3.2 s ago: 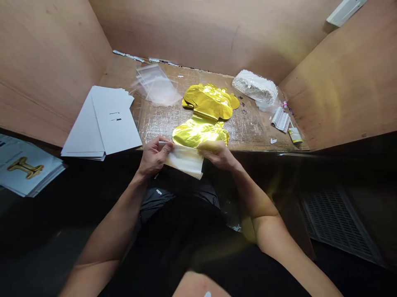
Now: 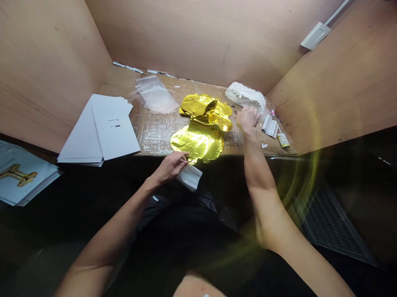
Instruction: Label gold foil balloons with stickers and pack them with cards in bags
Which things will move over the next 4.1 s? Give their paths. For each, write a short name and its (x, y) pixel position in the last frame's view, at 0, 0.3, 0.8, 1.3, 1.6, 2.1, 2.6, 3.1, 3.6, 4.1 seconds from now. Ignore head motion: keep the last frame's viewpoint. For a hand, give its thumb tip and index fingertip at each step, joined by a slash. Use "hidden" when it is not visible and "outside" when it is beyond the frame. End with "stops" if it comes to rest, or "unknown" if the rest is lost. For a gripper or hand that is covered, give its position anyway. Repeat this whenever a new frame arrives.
white sticker sheet: (189, 177) (188, 174) (190, 168) (190, 170) (190, 171) (193, 197) (191, 201) (180, 185) (180, 183) (191, 175)
gold foil balloon: (197, 142) (197, 142) (197, 142) (197, 142) (197, 142) (197, 142) (197, 142) (197, 138) (196, 137) (205, 111)
left hand: (188, 162)/(186, 165) (182, 157)/(177, 153) (184, 161)/(177, 150) (186, 162)/(181, 155) (186, 160)/(180, 156) (193, 179)/(194, 166) (193, 179)/(197, 165) (184, 171)/(186, 163) (182, 170)/(187, 164) (185, 163)/(183, 151)
right hand: (230, 110)/(231, 114) (191, 162)/(190, 160) (196, 164)/(202, 168) (197, 165)/(201, 168) (198, 166)/(200, 161) (197, 158)/(208, 161) (200, 158)/(202, 156) (194, 153)/(199, 158) (195, 152)/(200, 155) (219, 119)/(219, 121)

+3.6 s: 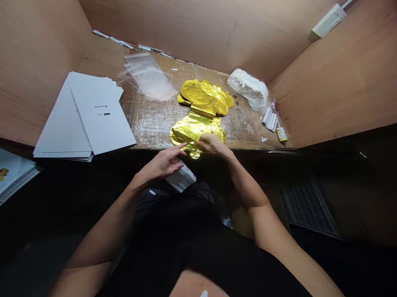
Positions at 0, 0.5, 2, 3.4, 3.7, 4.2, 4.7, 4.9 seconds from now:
white sticker sheet: (181, 178) (194, 170) (182, 176) (185, 174) (192, 165) (190, 167) (190, 171) (189, 171)
gold foil balloon: (197, 130) (209, 100) (208, 98) hidden hidden hidden hidden hidden
gold foil balloon: hidden (201, 134) (199, 133) hidden (211, 106) stops
left hand: (183, 165)/(188, 158) (188, 158)/(185, 144) (184, 163)/(189, 156) (189, 162)/(195, 154) (185, 153)/(180, 141) (186, 150)/(182, 152) (184, 149)/(178, 157) (183, 149)/(173, 160)
right hand: (195, 145)/(200, 148) (223, 110)/(222, 112) (196, 141)/(195, 143) unknown

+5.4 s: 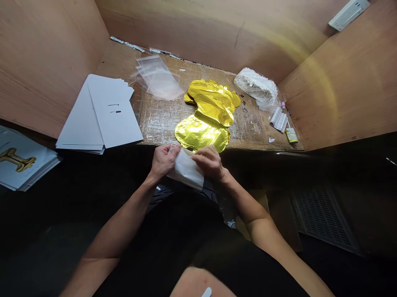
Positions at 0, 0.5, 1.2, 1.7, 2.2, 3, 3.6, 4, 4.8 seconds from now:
white sticker sheet: (187, 169) (183, 168) (193, 160) (189, 159) (185, 168) (195, 167) (199, 162) (197, 169) (186, 162)
gold foil balloon: (202, 132) (201, 132) (219, 100) (215, 98) (215, 98) hidden hidden hidden hidden
gold foil balloon: hidden hidden (207, 130) (207, 130) (203, 128) (206, 126) (209, 98) stops
left hand: (181, 146)/(176, 156) (187, 154)/(185, 158) (186, 143)/(186, 144) (179, 137)/(174, 143) (187, 153)/(186, 155) (196, 154)/(195, 156) (196, 149)/(190, 153) (192, 151)/(186, 157) (184, 154)/(185, 155)
right hand: (197, 155)/(194, 157) (203, 140)/(208, 142) (242, 106)/(240, 109) (205, 147)/(203, 150) (198, 141)/(200, 143) (219, 120)/(220, 125) (196, 145)/(192, 145) (191, 150)/(194, 153) (199, 142)/(203, 145)

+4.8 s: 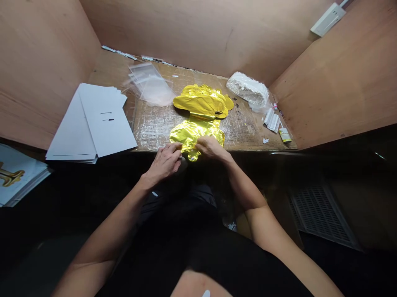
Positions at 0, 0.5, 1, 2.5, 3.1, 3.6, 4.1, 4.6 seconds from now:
white sticker sheet: (182, 167) (190, 166) (188, 168) (192, 171) (181, 170) (192, 172) (186, 168) (188, 175)
gold foil balloon: (197, 134) (197, 132) (207, 105) (204, 102) (204, 102) (204, 102) hidden hidden
gold foil balloon: hidden hidden (197, 136) (197, 136) (197, 136) (195, 135) (205, 103) (205, 103)
left hand: (179, 159)/(181, 160) (184, 161)/(184, 162) (183, 159)/(184, 160) (184, 167)/(179, 142) (175, 166)/(182, 147) (183, 168)/(193, 154) (181, 164)/(175, 141) (182, 169)/(183, 144)
right hand: (194, 146)/(199, 149) (194, 148)/(198, 147) (227, 102)/(227, 111) (198, 146)/(198, 150) (192, 156)/(194, 154) (196, 142)/(201, 146) (194, 154)/(193, 150) (188, 160)/(190, 163)

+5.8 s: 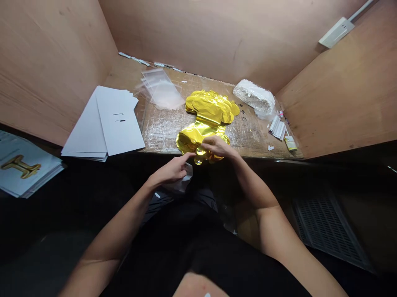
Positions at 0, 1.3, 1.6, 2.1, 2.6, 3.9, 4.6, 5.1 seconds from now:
white sticker sheet: (182, 179) (190, 178) (191, 179) (179, 184) (180, 182) (184, 178) (189, 164) (183, 182)
gold foil balloon: (198, 139) (210, 109) (210, 109) (210, 109) hidden hidden hidden hidden
gold foil balloon: hidden (202, 138) (202, 138) (202, 138) (202, 137) (199, 139) (211, 107) (211, 107)
left hand: (182, 172)/(196, 155) (188, 170)/(181, 143) (189, 172)/(186, 144) (181, 172)/(184, 148) (180, 172)/(184, 148) (182, 171)/(195, 151) (182, 161)/(168, 134) (199, 170)/(194, 157)
right hand: (203, 141)/(206, 146) (190, 163)/(191, 163) (189, 163)/(190, 166) (198, 155)/(201, 157) (193, 134)/(196, 135) (209, 137)/(214, 140) (205, 164)/(208, 156) (200, 165)/(200, 160)

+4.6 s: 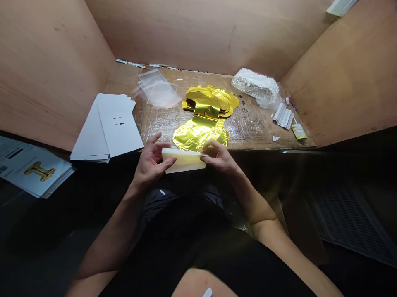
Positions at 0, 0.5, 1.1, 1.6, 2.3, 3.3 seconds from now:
white sticker sheet: (184, 160) (179, 178) (181, 173) (173, 183) (186, 173) hidden
left hand: (177, 158)/(163, 132) (194, 166)/(190, 153) (194, 166)/(189, 149) (192, 170)/(188, 154) (198, 178)/(201, 160) (188, 158)/(192, 146)
right hand: (199, 159)/(204, 151) (195, 161)/(195, 156) (195, 157)/(197, 162) (192, 166)/(193, 165) (193, 164)/(192, 161) (200, 145)/(204, 148)

